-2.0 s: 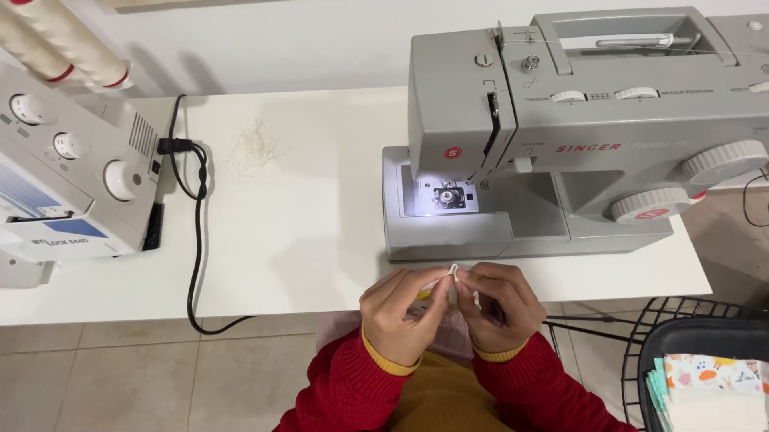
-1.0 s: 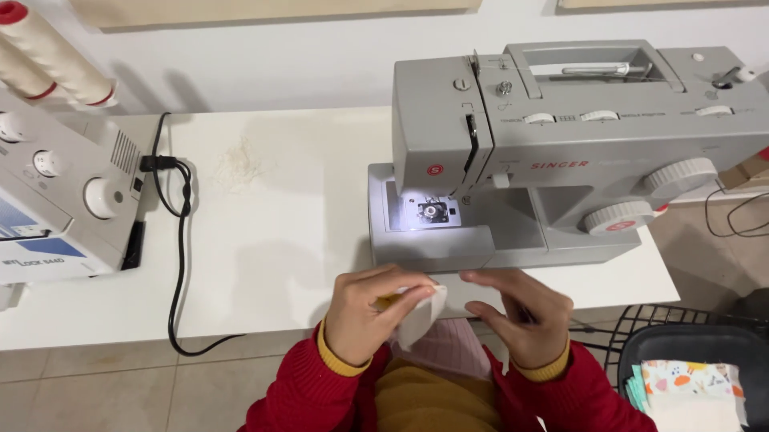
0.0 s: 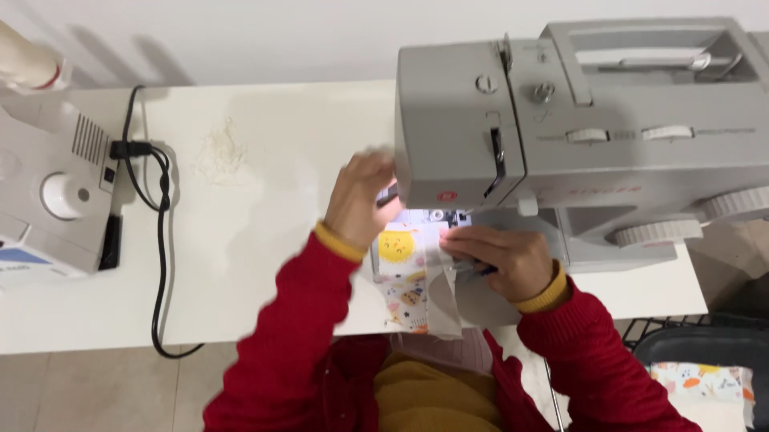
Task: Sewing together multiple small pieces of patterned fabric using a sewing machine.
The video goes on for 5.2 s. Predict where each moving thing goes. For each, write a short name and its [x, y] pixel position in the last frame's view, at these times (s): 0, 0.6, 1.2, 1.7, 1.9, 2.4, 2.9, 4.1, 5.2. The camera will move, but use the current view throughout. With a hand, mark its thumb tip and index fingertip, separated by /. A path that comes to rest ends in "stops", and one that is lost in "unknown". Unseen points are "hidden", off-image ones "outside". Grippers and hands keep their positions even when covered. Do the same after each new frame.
sun and rainbow print fabric piece: [415, 274] [416, 283] [418, 270] [432, 289] [431, 281] [437, 273] [438, 268] [420, 259] [426, 277]
dark blue thread snips: [476, 269] [478, 271] [473, 264] [486, 253] hidden hidden hidden [529, 225] [529, 225]
left hand: [401, 197]/[402, 172] [377, 161]/[372, 172] [309, 181]/[314, 160] [430, 272]/[447, 238] [435, 277]/[449, 238] [433, 260]/[447, 220] [435, 258]/[446, 215] [445, 371]/[450, 347] [456, 353]/[452, 331]
right hand: [482, 256]/[449, 241] [473, 257]/[449, 244] [469, 254]/[450, 234] [495, 256]/[464, 229] [512, 241]/[489, 233] [523, 221]/[524, 204] [515, 203]/[523, 186] [450, 335]/[462, 326] [470, 361]/[483, 360]

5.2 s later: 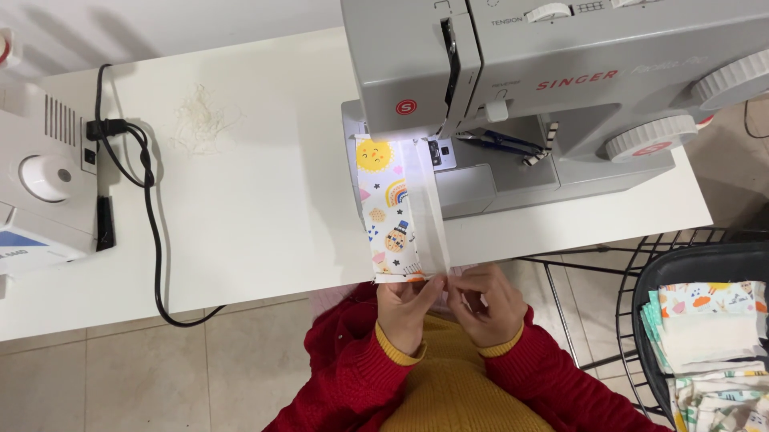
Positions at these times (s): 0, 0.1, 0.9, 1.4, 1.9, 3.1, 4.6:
left hand: [438, 281]/[432, 261] [437, 283]/[432, 264] [432, 283]/[431, 268] [429, 281]/[429, 265] [430, 281]/[428, 261] [406, 189]/[403, 151] [486, 209]/[504, 157]
right hand: [450, 284]/[461, 279] [450, 286]/[458, 279] [449, 288]/[452, 281] [458, 290]/[445, 275] [449, 293]/[444, 271] [438, 281]/[432, 272] [454, 283]/[454, 276]

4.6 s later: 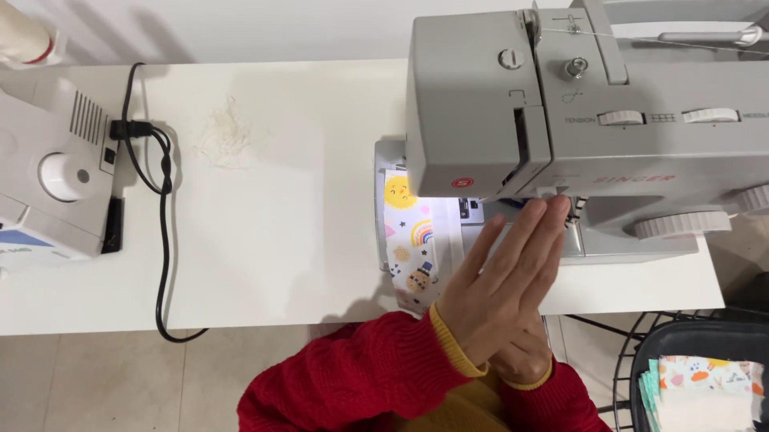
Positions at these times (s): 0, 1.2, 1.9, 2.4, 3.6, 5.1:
sun and rainbow print fabric piece: [419, 240] [424, 247] [425, 242] [425, 218] [413, 203] [405, 195]
left hand: [532, 274]/[563, 227] [570, 260]/[566, 242] [554, 395]/[559, 390] [455, 272]/[436, 223] [430, 257]/[439, 227] [422, 262]/[432, 230]
right hand: [477, 333]/[478, 327] [488, 387]/[492, 379] [473, 343]/[461, 324] [455, 310]/[458, 303] [457, 281]/[456, 275] [457, 252]/[451, 239]

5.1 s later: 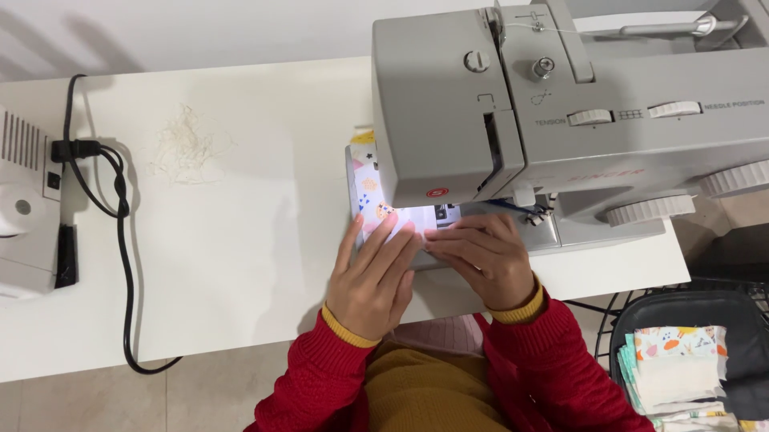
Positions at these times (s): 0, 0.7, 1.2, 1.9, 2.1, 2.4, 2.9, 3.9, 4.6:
sun and rainbow print fabric piece: [384, 202] [385, 200] [383, 200] [381, 200] [381, 198] [376, 192] [368, 178] [361, 159] [383, 221]
left hand: [406, 267]/[413, 235] [411, 267]/[420, 239] [411, 266]/[423, 238] [412, 269]/[419, 237] [412, 266]/[417, 233] [411, 262]/[417, 227] [410, 250]/[416, 210] [411, 227]/[403, 202] [409, 271]/[414, 238]
right hand: [439, 254]/[433, 242] [442, 247]/[441, 234] [444, 247]/[440, 234] [443, 256]/[438, 240] [441, 248]/[438, 231] [441, 242]/[437, 225] [440, 232]/[433, 212] [524, 213]/[517, 200] [521, 225]/[515, 205]

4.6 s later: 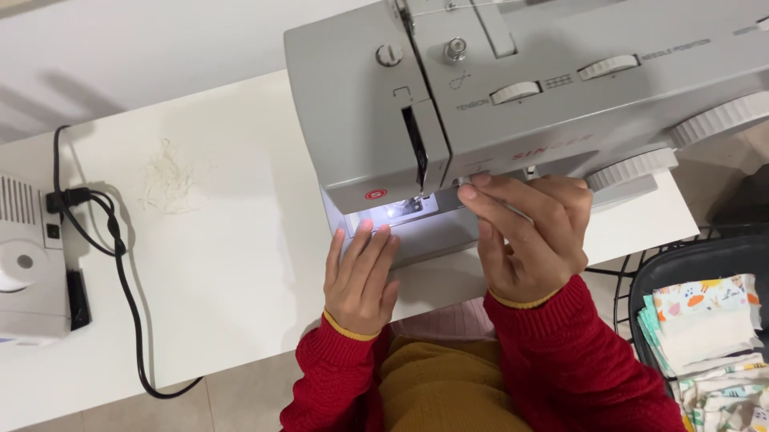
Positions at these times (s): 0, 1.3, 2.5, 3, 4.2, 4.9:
sun and rainbow print fabric piece: [358, 223] [353, 220] [372, 219] [371, 222] [344, 276] [412, 240]
dark blue thread snips: [499, 189] [499, 189] hidden hidden [376, 217] [476, 198]
left hand: [392, 269]/[391, 236] [390, 269]/[385, 236] [344, 218]/[337, 199] [354, 182]/[332, 170] [340, 239]/[336, 244] [346, 242]/[340, 253]
right hand: [481, 212]/[468, 193] [500, 220]/[482, 206] [441, 175]/[453, 151] [473, 182]/[469, 168] [375, 227]/[395, 215] [482, 190]/[482, 178]

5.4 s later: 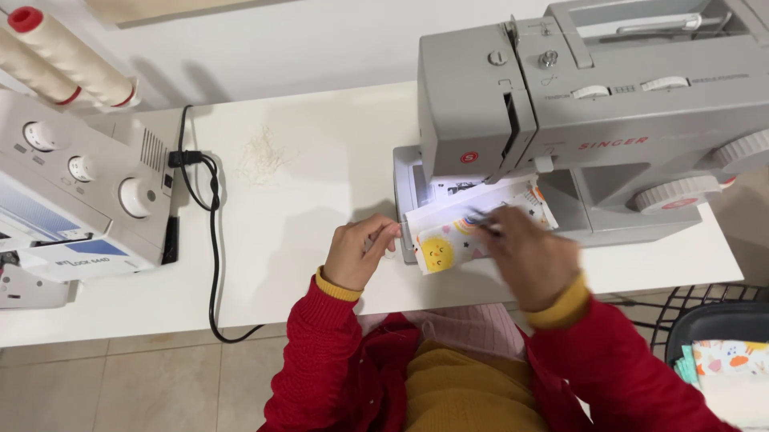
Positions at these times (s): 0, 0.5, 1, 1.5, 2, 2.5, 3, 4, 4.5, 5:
sun and rainbow print fabric piece: [475, 224] [486, 224] [476, 228] [476, 228] [484, 234] [511, 316] outside outside stops
dark blue thread snips: [483, 222] [412, 231] [439, 232] [500, 301] [549, 255] [531, 321] outside [728, 360] outside [520, 419]
orange floral print fabric piece: [733, 374] [733, 374] [733, 374] [733, 374] [733, 374] [733, 374] [733, 374] [764, 346] [756, 322] [522, 383]
left hand: [395, 230]/[399, 233] [402, 244]/[404, 247] [346, 203]/[350, 197] [353, 205]/[352, 180] [421, 242]/[412, 240] [492, 328]/[500, 308] [498, 324]/[513, 281] [521, 336]/[538, 292] [567, 347]/[583, 336] [543, 367]/[567, 351]
right hand: [476, 232]/[495, 220] [413, 241]/[439, 239] [436, 245]/[459, 241] [487, 290]/[513, 293] [528, 250]/[540, 232] [515, 321]/[509, 295] outside [706, 352]/[719, 358] [758, 339]/[756, 322] [513, 421]/[504, 411]

